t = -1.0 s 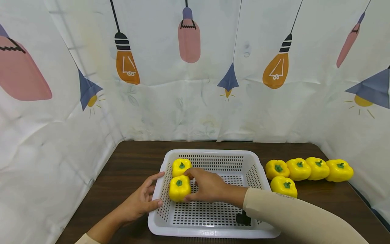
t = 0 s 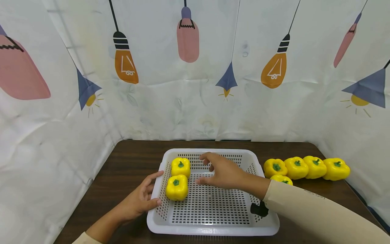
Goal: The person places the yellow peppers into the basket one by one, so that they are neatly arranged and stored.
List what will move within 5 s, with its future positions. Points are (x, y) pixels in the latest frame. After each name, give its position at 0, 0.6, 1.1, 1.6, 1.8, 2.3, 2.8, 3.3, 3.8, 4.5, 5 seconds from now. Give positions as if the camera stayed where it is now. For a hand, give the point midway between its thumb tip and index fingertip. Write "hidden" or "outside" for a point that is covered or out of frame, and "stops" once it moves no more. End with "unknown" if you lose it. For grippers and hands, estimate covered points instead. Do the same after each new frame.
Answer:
yellow bell pepper: (282, 181) (282, 181) (282, 181) (282, 181) (282, 181) (282, 181) (280, 187) (282, 185) (285, 176) (280, 166) (270, 164)
right hand: (192, 172) (223, 157) (247, 156) (267, 161) (272, 166) (281, 179) (282, 186) (284, 186) (289, 176) (284, 167) (273, 165)

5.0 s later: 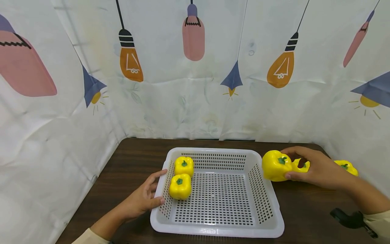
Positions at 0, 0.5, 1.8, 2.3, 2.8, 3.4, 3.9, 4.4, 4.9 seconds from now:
yellow bell pepper: (277, 165) (265, 166) (240, 172) (231, 174) (223, 176) (214, 181) (206, 183) (198, 189) (193, 196)
right hand: (279, 166) (267, 168) (240, 174) (231, 175) (222, 178) (212, 183) (204, 184) (196, 190) (190, 196)

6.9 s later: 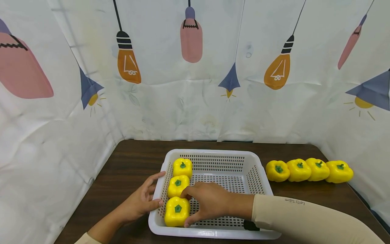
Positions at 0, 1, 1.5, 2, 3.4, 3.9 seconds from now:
right hand: (175, 214) (189, 193) (209, 181) (229, 169) (292, 156) (308, 154)

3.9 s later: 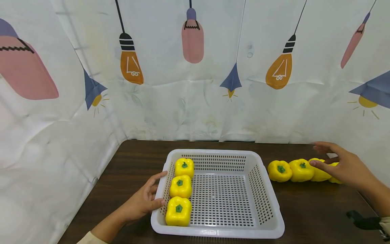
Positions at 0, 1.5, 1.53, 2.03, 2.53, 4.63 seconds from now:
right hand: (311, 154) (337, 155) (338, 156) (338, 160) (341, 167) unknown

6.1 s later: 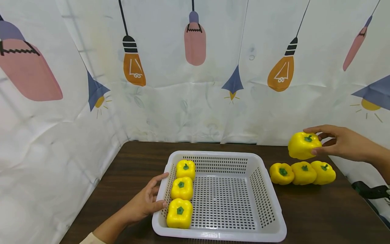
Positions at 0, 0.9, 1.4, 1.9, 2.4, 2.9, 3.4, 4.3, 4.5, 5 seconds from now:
yellow bell pepper: (304, 146) (277, 148) (264, 150) (252, 153) (242, 157) (234, 159) (226, 161) (213, 165) (211, 166) (208, 171)
right hand: (304, 143) (278, 145) (263, 148) (250, 152) (240, 155) (230, 157) (221, 159) (208, 164) (206, 166) (202, 170)

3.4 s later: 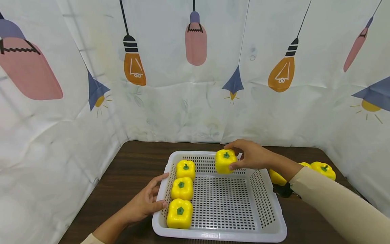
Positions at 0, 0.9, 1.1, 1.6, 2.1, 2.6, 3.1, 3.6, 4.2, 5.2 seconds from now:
yellow bell pepper: (226, 161) (213, 165) (211, 167) (208, 171) stops
right hand: (221, 160) (208, 164) (206, 166) (202, 170) (200, 172) (200, 172) (207, 163) (223, 153) (247, 149) (291, 148)

